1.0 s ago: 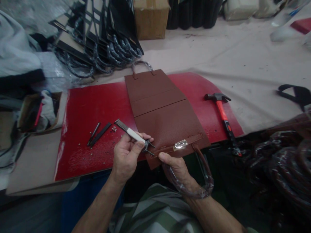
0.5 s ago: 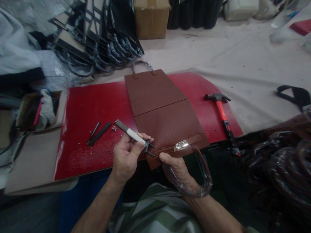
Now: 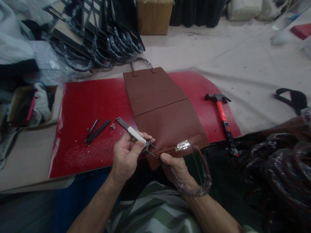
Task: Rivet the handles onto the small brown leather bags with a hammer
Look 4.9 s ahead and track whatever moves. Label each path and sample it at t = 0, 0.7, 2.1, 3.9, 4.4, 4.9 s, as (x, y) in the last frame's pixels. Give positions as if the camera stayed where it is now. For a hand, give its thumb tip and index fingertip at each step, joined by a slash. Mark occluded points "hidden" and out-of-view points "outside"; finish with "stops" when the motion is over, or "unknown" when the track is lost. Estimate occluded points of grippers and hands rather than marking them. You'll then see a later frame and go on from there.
two-pronged metal punch: (134, 134) (138, 132) (135, 138) (151, 146) stops
claw hammer with orange and black handle: (225, 118) (225, 118) (225, 118) (233, 124) (298, 193) hidden
left hand: (143, 140)/(144, 135) (148, 140)/(148, 135) (144, 145)/(146, 140) (154, 152)/(156, 147) (153, 151)/(156, 149) (153, 151)/(155, 150)
right hand: (161, 154)/(160, 138) (159, 153)/(155, 147) (155, 159)/(152, 161) (222, 125)/(225, 127) (245, 172)/(240, 179) (266, 227)/outside

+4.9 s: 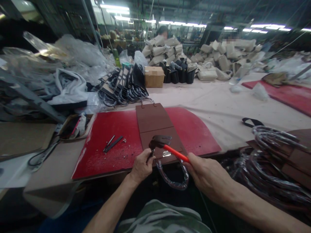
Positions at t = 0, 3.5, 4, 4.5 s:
brown leather bag panel with handles: (156, 131) (250, 112) (185, 140) (160, 152)
two-pronged metal punch: (151, 152) (119, 144) stops
claw hammer with orange and black handle: (178, 154) (193, 141) stops
left hand: (152, 156)/(154, 155) (149, 178)/(125, 156) (146, 194)/(143, 189) (140, 179)/(138, 173)

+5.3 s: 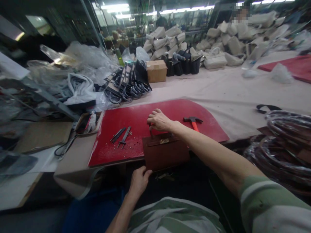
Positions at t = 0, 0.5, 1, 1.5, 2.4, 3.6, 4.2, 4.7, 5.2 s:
left hand: (149, 170)/(149, 174) (147, 172)/(146, 174) (162, 158)/(149, 140) (162, 158)/(150, 140) (156, 156)/(149, 140) (151, 155)/(146, 144) (147, 155)/(146, 142) (127, 137)/(123, 138) (127, 140)/(126, 137)
right hand: (149, 128)/(149, 125) (151, 130)/(151, 123) (148, 131)/(147, 123) (179, 156)/(179, 146) (155, 155)/(153, 142) (152, 156)/(152, 141) (152, 153)/(152, 138) (151, 155)/(153, 140) (151, 156)/(152, 139)

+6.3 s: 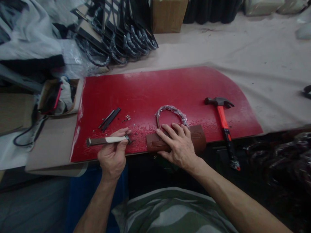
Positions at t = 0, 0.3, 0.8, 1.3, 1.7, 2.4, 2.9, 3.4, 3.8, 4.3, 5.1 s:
brown leather bag panel with handles: (176, 140) (177, 140) (178, 141) (179, 141) (179, 141) (180, 140) (182, 146) stops
two-pronged metal punch: (109, 140) (131, 149) (139, 153) (141, 158) (139, 158) (144, 149) (150, 143) (152, 142) (155, 137) (156, 138) (152, 142)
claw hammer with orange and black handle: (225, 126) (225, 126) (225, 126) (225, 126) (225, 126) (225, 126) (225, 126) (227, 126) (306, 119) hidden (240, 128)
left hand: (127, 139)/(127, 134) (145, 148)/(145, 142) (150, 150)/(153, 145) (150, 152)/(154, 147) (149, 151)/(152, 146) (153, 146)/(157, 141) (157, 146)/(159, 141) (157, 146)/(159, 140) (156, 145)/(161, 140) (156, 145)/(161, 139) (156, 147)/(159, 144)
right hand: (159, 151)/(157, 131) (159, 151)/(157, 130) (159, 151)/(157, 130) (160, 151)/(157, 129) (159, 150)/(157, 129) (160, 149)/(157, 129) (176, 148)/(171, 135) (229, 132)/(229, 132) (287, 139)/(265, 150) unknown

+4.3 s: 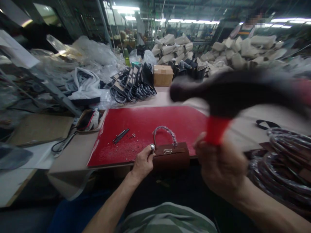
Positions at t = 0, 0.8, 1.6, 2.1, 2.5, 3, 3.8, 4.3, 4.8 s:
brown leather bag panel with handles: (170, 157) (171, 157) (162, 158) (168, 157) (168, 155) (168, 157) (162, 159) (165, 158) (161, 159)
two-pronged metal punch: (153, 149) (149, 152) (135, 138) (135, 141) stops
claw hammer with orange and black handle: (216, 133) (197, 141) stops
left hand: (152, 154)/(156, 149) (152, 154)/(154, 152) (137, 144)/(134, 140) (156, 153)/(155, 154) (151, 148)/(151, 153) (153, 146)/(156, 144) (152, 143)/(156, 139) (153, 144)/(156, 140) (122, 133)/(121, 133)
right hand: (195, 144)/(195, 152) (179, 148)/(177, 138) (170, 153)/(169, 144) (176, 152)/(175, 148) (182, 148)/(182, 149) (183, 146)/(179, 139) (175, 145)/(170, 137) (163, 156)/(165, 140) (163, 156)/(165, 140)

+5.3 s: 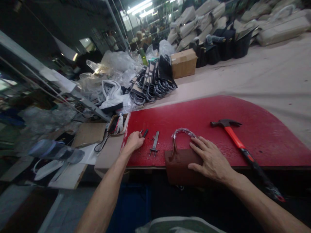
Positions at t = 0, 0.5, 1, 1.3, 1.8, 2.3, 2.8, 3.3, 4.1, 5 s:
claw hammer with orange and black handle: (242, 148) (242, 148) (242, 148) (242, 148) (242, 148) (242, 148) (242, 148) (242, 148) (248, 148) (243, 152)
flat black metal punch: (145, 135) (152, 139) (174, 149) (176, 154) (176, 157) (180, 158) (183, 158) (185, 157) stops
left hand: (141, 138)/(140, 139) (155, 141)/(150, 140) (178, 151)/(175, 148) (178, 158)/(176, 151) (180, 161)/(178, 155) (182, 162)/(182, 156) (186, 160)/(187, 157) stops
right hand: (187, 163)/(189, 143) (190, 170)/(185, 145) (190, 171)/(186, 149) (191, 172)/(186, 149) (191, 170)/(187, 150) (191, 169)/(187, 150) (191, 169)/(187, 150) (200, 160)/(198, 142) (241, 144)/(240, 152) (239, 155)/(246, 168)

